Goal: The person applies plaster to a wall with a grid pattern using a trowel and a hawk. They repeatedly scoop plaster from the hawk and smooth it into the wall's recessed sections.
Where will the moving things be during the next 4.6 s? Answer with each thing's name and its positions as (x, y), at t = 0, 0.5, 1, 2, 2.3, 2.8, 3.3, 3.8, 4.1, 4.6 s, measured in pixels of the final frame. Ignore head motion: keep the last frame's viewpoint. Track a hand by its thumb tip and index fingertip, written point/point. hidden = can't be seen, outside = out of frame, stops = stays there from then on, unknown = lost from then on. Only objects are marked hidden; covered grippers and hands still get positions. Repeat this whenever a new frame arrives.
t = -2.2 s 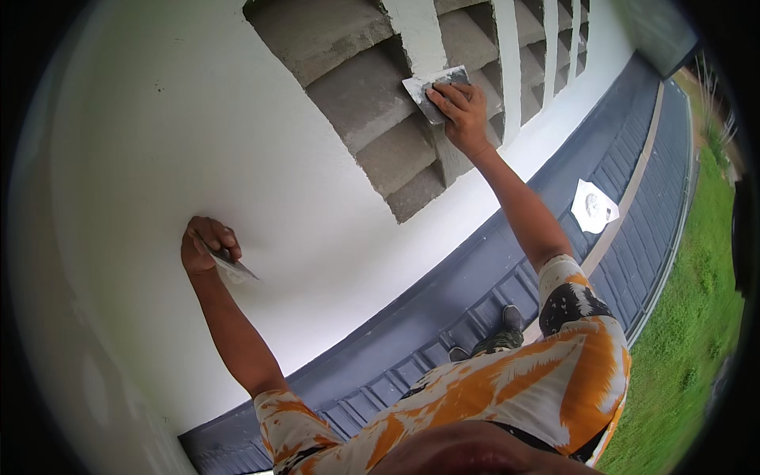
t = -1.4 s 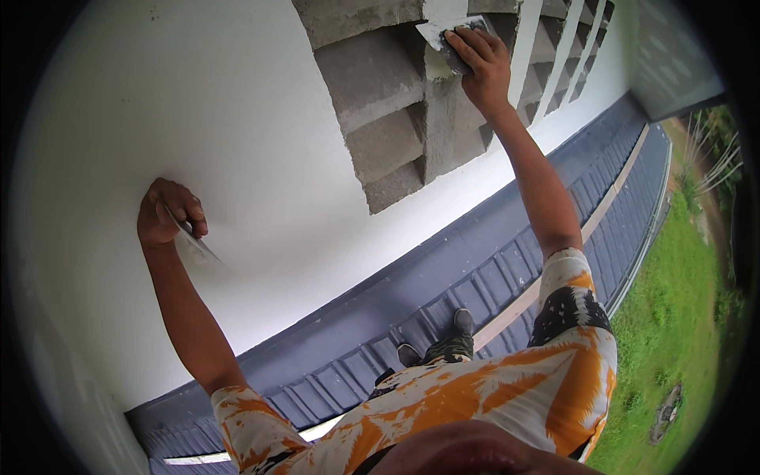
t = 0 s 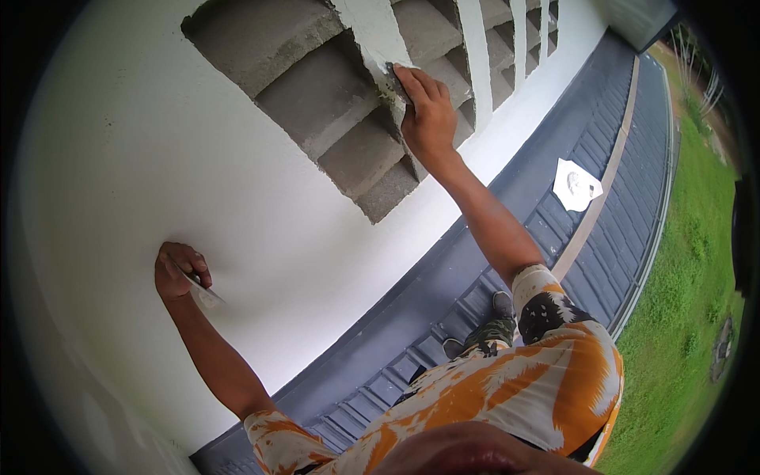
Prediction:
flat metal plastering scraper: (400, 88) (421, 129) (402, 49) (428, 95) (401, 83) (415, 25) (422, 126) (387, 25) (410, 70) (398, 307)
flat metal plastering scraper: (201, 289) (203, 286) (205, 286) (211, 290) (262, 294) (369, 362) (379, 364) (381, 353) (380, 358) (370, 296)
left hand: (163, 254)/(184, 269) (164, 254)/(186, 267) (160, 246)/(187, 262) (161, 249)/(185, 260) (233, 281)/(246, 277) (348, 361)/(358, 350) (356, 363)/(365, 350) (357, 353)/(367, 339) (357, 357)/(366, 343) (356, 299)/(367, 288)
right hand: (415, 100)/(396, 68) (432, 143)/(417, 119) (420, 68)/(399, 39) (446, 107)/(421, 90) (423, 96)/(393, 77) (436, 38)/(403, 17) (444, 137)/(415, 123) (406, 35)/(382, 22) (424, 84)/(405, 73) (426, 308)/(389, 317)

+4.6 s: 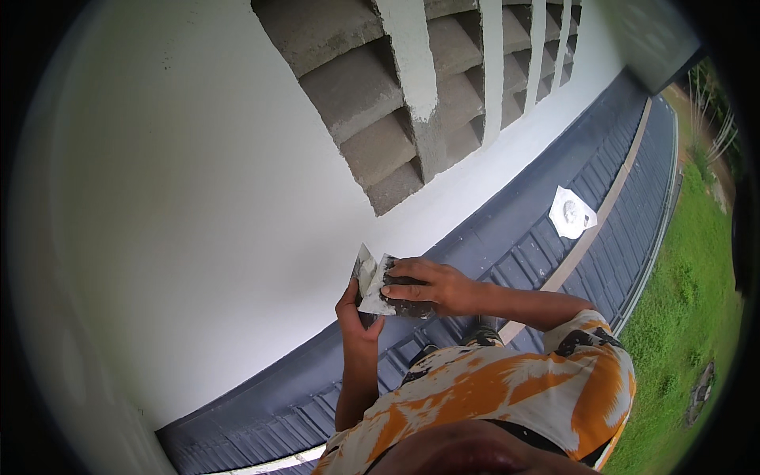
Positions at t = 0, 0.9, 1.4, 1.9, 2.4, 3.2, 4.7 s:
flat metal plastering scraper: (394, 287) (492, 107) (473, 200) (471, 205) (445, 113) (423, 123) (447, 145)
flat metal plastering scraper: (367, 280) (353, 305) (377, 178) (438, 227) (143, 84) (149, 74) (155, 69)
left hand: (353, 281)/(364, 272) (330, 307)/(335, 292) (345, 190)/(347, 174) (439, 245)/(440, 222) (97, 87)/(109, 88) (108, 83)/(121, 89) (118, 74)/(117, 77)
right hand: (419, 292)/(386, 294) (488, 120)/(481, 112) (482, 192)/(470, 190) (479, 196)/(468, 195) (437, 137)/(446, 123) (425, 152)/(432, 125) (439, 173)/(451, 151)

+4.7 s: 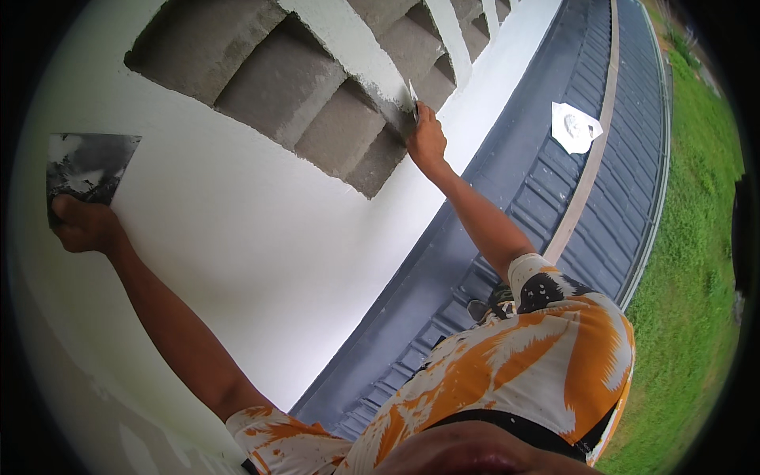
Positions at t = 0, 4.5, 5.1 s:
flat metal plastering scraper: (413, 101) (327, 28) (422, 239)
flat metal plastering scraper: (88, 170) (111, 139) (368, 234)
left hand: (57, 199)/(63, 194) (78, 158)/(84, 172) (334, 231)/(343, 216)
right hand: (416, 132)/(420, 105) outside (441, 257)/(411, 245)

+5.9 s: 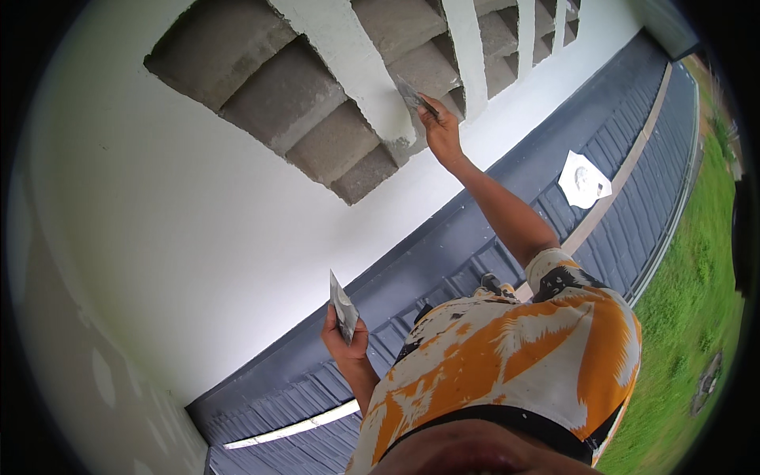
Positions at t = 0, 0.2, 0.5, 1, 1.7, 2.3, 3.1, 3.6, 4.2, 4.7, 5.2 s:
flat metal plastering scraper: (414, 99) (437, 119) (421, 177) (390, 140) (373, 256) (385, 96) (391, 121) (374, 64) (424, 200) (425, 194) (436, 225)
flat metal plastering scraper: (343, 308) (352, 308) (345, 300) (347, 300) (330, 262) (328, 289) (347, 279) (335, 253) (347, 228) (378, 219) (400, 225)
left hand: (329, 306)/(336, 301) (338, 308)/(345, 301) (330, 303)/(338, 295) (330, 299)/(338, 292) (320, 261)/(328, 255) (309, 289)/(316, 278) (326, 280)/(333, 268) (304, 259)/(315, 238) (339, 238)/(341, 226) (346, 220)/(355, 206) (383, 248)/(384, 227)
right hand: (418, 107)/(414, 96) (443, 128)/(437, 120) (433, 170)/(426, 165) (405, 144)/(393, 139) (405, 265)/(381, 252) (408, 108)/(376, 106) (389, 104)/(387, 105) (403, 45)/(387, 42) (428, 190)/(416, 184) (441, 203)/(428, 182) (445, 206)/(431, 204)

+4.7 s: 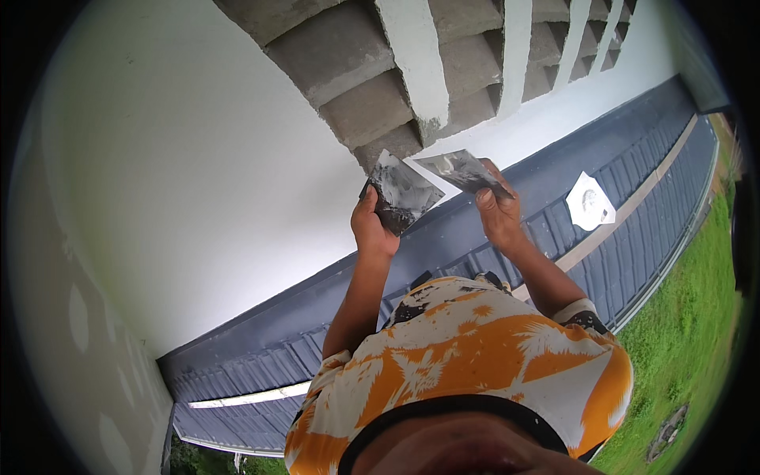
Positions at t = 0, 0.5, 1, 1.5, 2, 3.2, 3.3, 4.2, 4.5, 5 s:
flat metal plastering scraper: (463, 173) (459, 209) (446, 163) (467, 141) (436, 134) (450, 145) (448, 134) (435, 117) (451, 120) (448, 126)
flat metal plastering scraper: (400, 192) (431, 199) (164, 79) (166, 54) (164, 60) (164, 52) (164, 52) (162, 56) (167, 52) (169, 49)
left hand: (368, 186)/(379, 174) (410, 219)/(415, 198) (129, 83)/(147, 83) (121, 76)/(140, 80) (123, 79)/(139, 87) (126, 75)/(136, 78) (127, 74)/(137, 78) (126, 74)/(135, 78) (127, 72)/(136, 74) (130, 69)/(141, 73)
right hand: (477, 185)/(468, 162) (472, 192)/(457, 188) (457, 158)/(455, 156) (452, 151)/(463, 140) (432, 157)/(441, 140) (437, 157)/(448, 143) (437, 152)/(448, 139) (434, 134)/(444, 123) (447, 140)/(458, 122) (443, 144)/(455, 129)

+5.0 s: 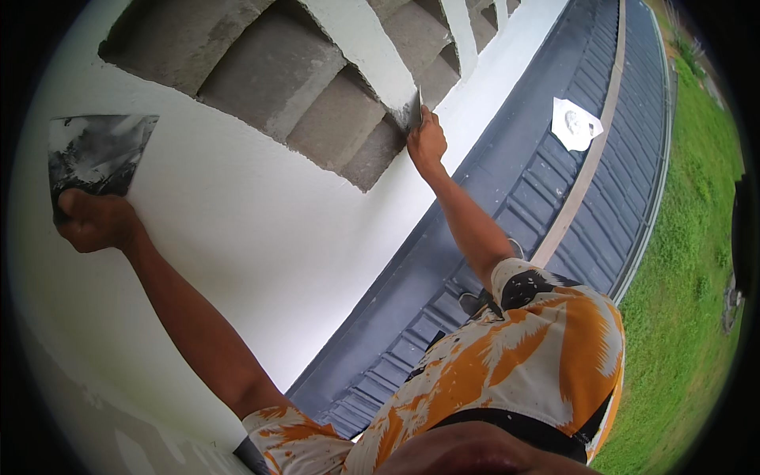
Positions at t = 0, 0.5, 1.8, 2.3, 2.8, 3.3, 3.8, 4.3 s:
flat metal plastering scraper: (417, 109) (424, 121) (418, 120) (451, 116) (463, 178) (480, 209) (582, 284) (597, 296)
flat metal plastering scraper: (97, 154) (99, 156) (95, 161) (102, 158) (184, 179) (427, 232) (436, 16) (403, 46)
left hand: (65, 193)/(81, 193) (63, 196)/(78, 196) (68, 185)/(82, 188) (65, 197)/(86, 194) (138, 201)/(148, 180) (403, 217)/(412, 203) outside/(409, 17) (386, 21)/(367, 34)
right hand: (421, 130)/(425, 110) (422, 134)/(428, 117) (430, 132)/(431, 119) (447, 114)/(446, 106) (478, 180)/(465, 168) (503, 233)/(475, 218) (579, 286)/(580, 290) (596, 299)/(595, 302)

